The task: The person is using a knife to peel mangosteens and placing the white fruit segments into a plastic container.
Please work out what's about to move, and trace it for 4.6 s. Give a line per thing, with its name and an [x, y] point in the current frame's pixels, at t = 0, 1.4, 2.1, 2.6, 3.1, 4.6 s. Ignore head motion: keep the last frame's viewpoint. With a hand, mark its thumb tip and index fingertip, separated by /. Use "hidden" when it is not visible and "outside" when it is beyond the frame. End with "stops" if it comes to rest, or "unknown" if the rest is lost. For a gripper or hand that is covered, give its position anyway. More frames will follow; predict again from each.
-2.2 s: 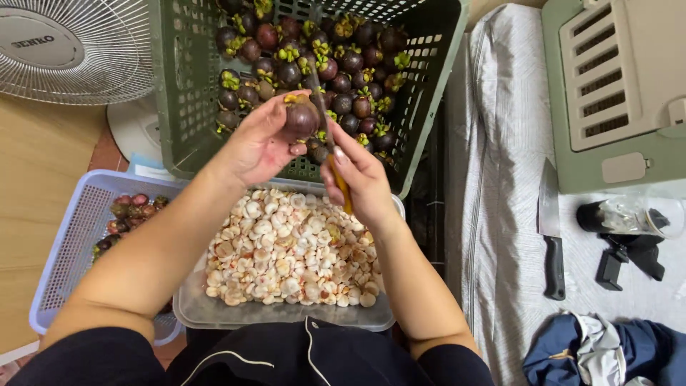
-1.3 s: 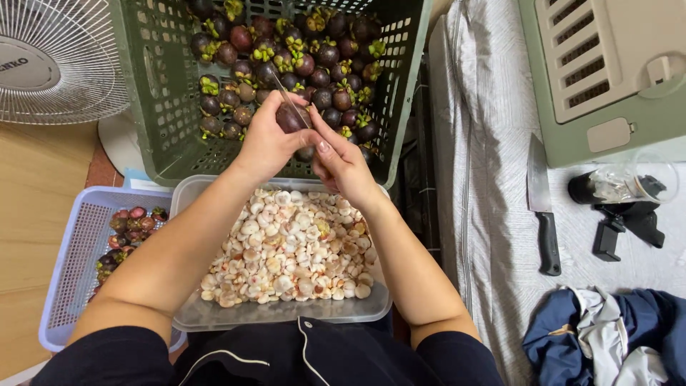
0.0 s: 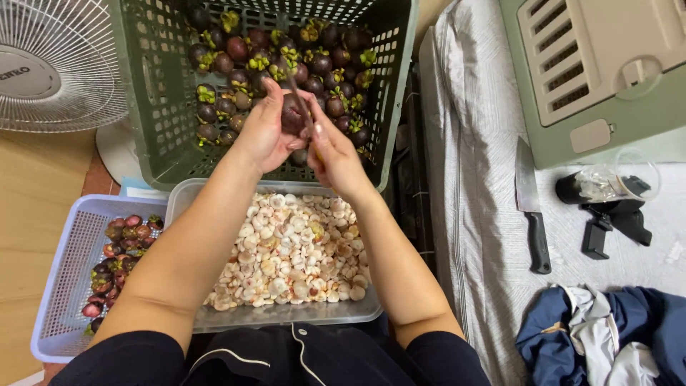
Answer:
yellow-handled knife: [307, 118] [323, 106] [324, 232] [334, 253] [330, 246] [339, 236]
dark purple mangosteen: [293, 114] [282, 111] [298, 190] [294, 205] [313, 208] hidden
left hand: [267, 81]/[306, 99] [254, 86]/[285, 85] [290, 172]/[305, 170] [284, 192]/[300, 182] [299, 194]/[328, 189] [109, 175]/[101, 163]
right hand: [317, 130]/[311, 101] [328, 120]/[333, 91] [328, 248]/[319, 226] [348, 264]/[337, 244] [332, 265]/[324, 241] [350, 259]/[342, 232]

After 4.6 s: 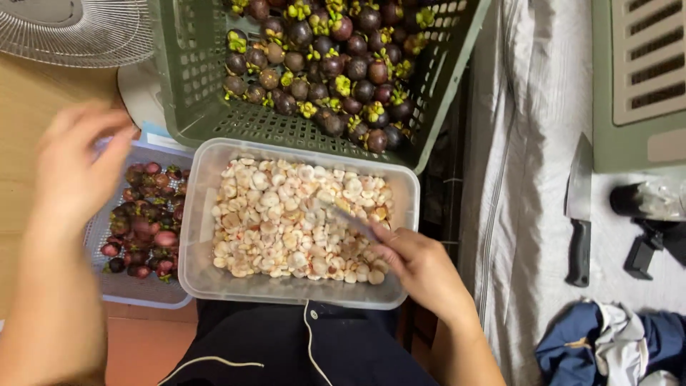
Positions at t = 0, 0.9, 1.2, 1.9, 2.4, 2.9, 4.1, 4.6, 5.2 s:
yellow-handled knife: [364, 228] [390, 95] [366, 93] [336, 102] [351, 94] [368, 93] [326, 183] [324, 218] [364, 226]
dark brown mangosteen: hidden hidden [291, 56] [320, 89] [331, 80] [336, 73] [298, 159] [294, 191] [259, 112]
left hand: [127, 138]/[119, 123] [262, 87]/[270, 60] [286, 80]/[294, 45] [346, 117]/[336, 76] [365, 99]/[337, 52] [340, 96]/[324, 31] [323, 184]/[315, 138] [316, 218]/[326, 159] [295, 136]/[295, 106]
right hand: [373, 254]/[368, 225] [397, 129]/[410, 92] [374, 118]/[367, 90] [350, 117]/[344, 83] [366, 104]/[353, 74] [381, 91]/[361, 71] [342, 216]/[331, 191] [339, 243]/[327, 217] [365, 244]/[356, 217]

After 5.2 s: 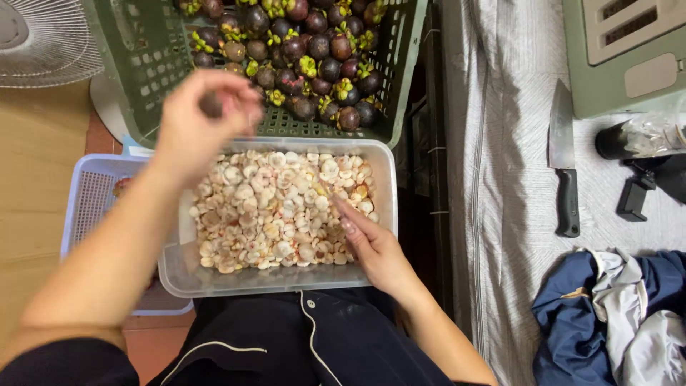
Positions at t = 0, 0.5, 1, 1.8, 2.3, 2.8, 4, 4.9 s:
yellow-handled knife: [341, 209] [362, 190] [345, 173] [362, 96] [273, 139] [285, 148] [310, 126] [305, 93]
dark purple mangosteen: hidden hidden hidden [208, 35] [253, 126] [262, 143] [281, 119] [276, 100]
left hand: [256, 124]/[251, 93] [275, 87]/[279, 68] [111, 155]/[71, 118] [218, 29]/[205, 18] [280, 159]/[276, 114] [312, 159]/[275, 110] [318, 140]/[260, 60] [238, 67]/[282, 67]
right hand: [344, 227]/[333, 201] [366, 210]/[361, 182] [351, 193]/[344, 168] [357, 93]/[380, 47] [291, 153]/[278, 114] [304, 164]/[287, 123] [326, 128]/[307, 96] [316, 91]/[294, 86]

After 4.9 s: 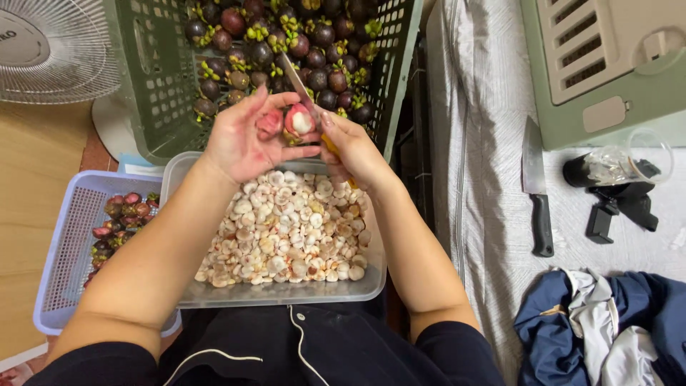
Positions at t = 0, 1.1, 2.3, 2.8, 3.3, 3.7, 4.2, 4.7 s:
yellow-handled knife: [316, 118] [326, 186] [324, 228] [322, 221] [335, 230] [333, 236] [363, 246] [330, 174]
dark purple mangosteen: [292, 122] [287, 149] [289, 192] [296, 185] [291, 187] [290, 197] [298, 210] [215, 156]
left hand: [261, 93]/[299, 95] [292, 176]/[298, 131] [292, 215]/[299, 174] [315, 198]/[301, 169] [302, 199]/[287, 169] [289, 217]/[288, 180] [292, 225]/[318, 205] [234, 177]/[210, 139]
right hand: [327, 116]/[306, 111] [342, 207]/[329, 187] [337, 251]/[326, 227] [324, 238]/[317, 215] [337, 236]/[326, 218] [347, 257]/[336, 229] [380, 261]/[364, 239] [320, 206]/[326, 156]

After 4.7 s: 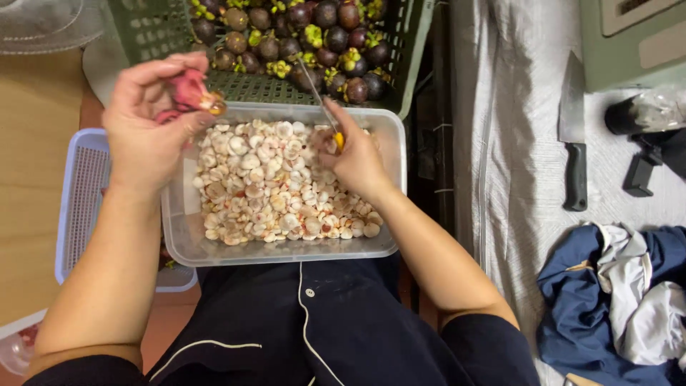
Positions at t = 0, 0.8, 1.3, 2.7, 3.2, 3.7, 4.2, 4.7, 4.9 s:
yellow-handled knife: [330, 120] [103, 54] [358, 106] [276, 78] [301, 37] [317, 12] outside outside [316, 76]
dark purple mangosteen: [193, 93] [102, 193] hidden hidden hidden hidden hidden hidden hidden
dark brown mangosteen: hidden hidden hidden [273, 66] [281, 40] [288, 4] [282, 8] outside [237, 4]
left hand: [217, 119]/[184, 73] [116, 235]/[72, 166] [9, 216]/outside [291, 100]/[292, 57] [320, 43]/[295, 11] outside [281, 14]/outside outside [259, 35]/outside
right hand: [319, 157]/[325, 100] [94, 79]/[75, 3] [331, 146]/[336, 96] [294, 98]/[289, 51] [317, 56]/[308, 18] [326, 9]/outside outside [319, 12]/outside [339, 107]/[327, 71]

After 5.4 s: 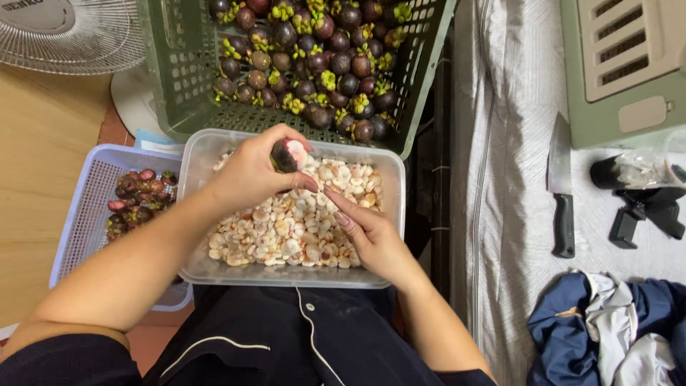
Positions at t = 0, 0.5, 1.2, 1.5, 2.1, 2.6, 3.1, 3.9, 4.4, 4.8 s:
yellow-handled knife: [322, 192] [327, 231] [334, 237] [338, 239] [351, 209] [325, 215] [372, 212] [396, 220] [381, 146] [318, 104]
dark brown mangosteen: [287, 155] [287, 193] [285, 205] [295, 214] [244, 162] [271, 184] [94, 153] hidden hidden hidden
light brown mangosteen: [257, 79] [257, 79] [257, 79] [257, 79] [257, 79] [257, 79] [257, 79] [250, 79] [274, 58] [301, 90]
left hand: [315, 185]/[306, 154] [306, 231]/[307, 179] [292, 246]/[318, 188] [277, 256]/[333, 218] [197, 162]/[295, 149] [251, 224]/[319, 183] [115, 191]/[122, 131] [250, 92]/[240, 70] [285, 72]/[269, 49] [304, 110]/[323, 83]
right hand: [336, 219]/[328, 192] [341, 253]/[330, 228] [348, 260]/[337, 233] [363, 262]/[340, 235] [369, 233]/[354, 202] [342, 236]/[324, 211] [387, 238]/[376, 213] [397, 234]/[400, 202] [391, 174]/[382, 149] [330, 124]/[324, 83]

